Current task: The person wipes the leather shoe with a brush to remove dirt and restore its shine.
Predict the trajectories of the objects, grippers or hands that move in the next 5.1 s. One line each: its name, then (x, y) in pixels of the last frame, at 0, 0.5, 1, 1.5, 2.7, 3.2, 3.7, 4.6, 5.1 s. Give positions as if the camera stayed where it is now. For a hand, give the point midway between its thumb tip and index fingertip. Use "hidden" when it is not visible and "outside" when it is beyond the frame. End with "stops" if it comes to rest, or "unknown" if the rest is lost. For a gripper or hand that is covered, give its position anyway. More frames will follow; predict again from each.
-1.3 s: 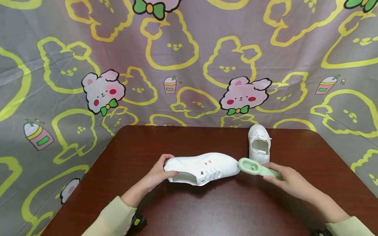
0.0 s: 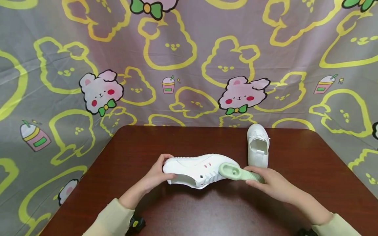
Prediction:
light green shoe brush: (240, 174) (239, 173) (252, 161) (244, 163) (233, 170) (230, 171) (235, 159) (226, 174) (223, 173)
right hand: (245, 177) (244, 176) (254, 166) (248, 167) (238, 173) (236, 174) (239, 164) (231, 176) (229, 175)

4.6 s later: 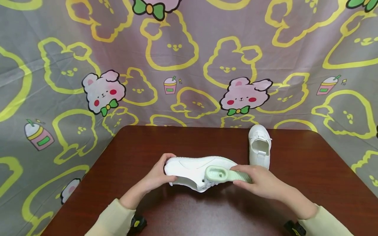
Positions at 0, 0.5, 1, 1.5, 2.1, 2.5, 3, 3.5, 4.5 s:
light green shoe brush: (227, 175) (224, 174) (233, 160) (230, 161) (230, 163) (219, 177) (226, 160) (227, 157) (211, 167)
right hand: (232, 177) (230, 176) (236, 166) (233, 167) (233, 168) (224, 178) (229, 165) (229, 163) (216, 169)

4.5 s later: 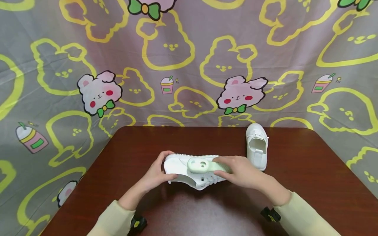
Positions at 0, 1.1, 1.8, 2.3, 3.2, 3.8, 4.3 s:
light green shoe brush: (209, 167) (202, 168) (201, 168) (205, 156) (192, 168) (190, 165) (187, 160)
right hand: (213, 168) (208, 170) (206, 170) (209, 160) (197, 166) (196, 165) (192, 162)

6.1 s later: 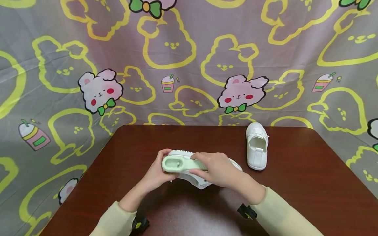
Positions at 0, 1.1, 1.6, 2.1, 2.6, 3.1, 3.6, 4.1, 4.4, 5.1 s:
white leather shoe: (200, 178) (202, 171) (200, 170) (199, 169) (198, 166) (197, 161) (196, 160) (194, 161) (193, 160) (203, 147)
light green shoe brush: (184, 165) (212, 153) (228, 157) (237, 161) (240, 161) stops
left hand: (175, 164) (177, 166) (175, 167) (173, 170) (174, 167) (173, 163) (170, 162) (168, 172) (170, 174) (187, 159)
right hand: (191, 165) (217, 157) (233, 162) (242, 166) (245, 165) (245, 166) stops

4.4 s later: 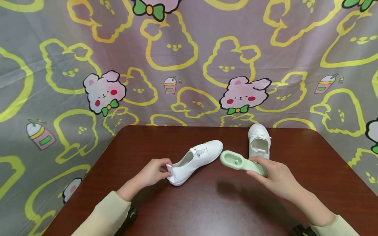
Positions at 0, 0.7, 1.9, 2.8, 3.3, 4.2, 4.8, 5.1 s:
white leather shoe: (195, 161) (204, 147) (213, 144) stops
light green shoe brush: (243, 164) (244, 162) (246, 157) (270, 152) (290, 145) (298, 142) stops
left hand: (172, 174) (189, 159) (207, 157) (220, 148) (243, 155) (262, 158) stops
right hand: (248, 168) (249, 167) (251, 162) (276, 157) (296, 149) (304, 146) stops

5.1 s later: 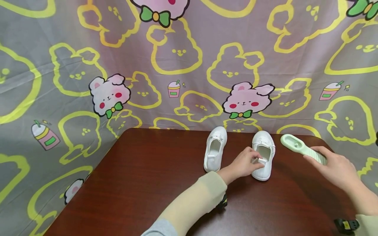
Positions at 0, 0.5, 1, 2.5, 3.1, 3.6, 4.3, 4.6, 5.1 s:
white leather shoe: (263, 154) (262, 155) (251, 164) (232, 179) (228, 170) (225, 181) (218, 172) (217, 183) (215, 187)
light green shoe brush: (303, 149) (304, 149) (302, 149) (260, 159) (228, 175) (231, 175) (203, 185) (205, 167) (200, 174)
left hand: (263, 165) (259, 160) (242, 160) (199, 167) (199, 165) (195, 164) (193, 161) (194, 163) (192, 165)
right hand: (309, 153) (310, 154) (307, 154) (265, 164) (232, 178) (235, 178) (208, 186) (211, 170) (206, 176)

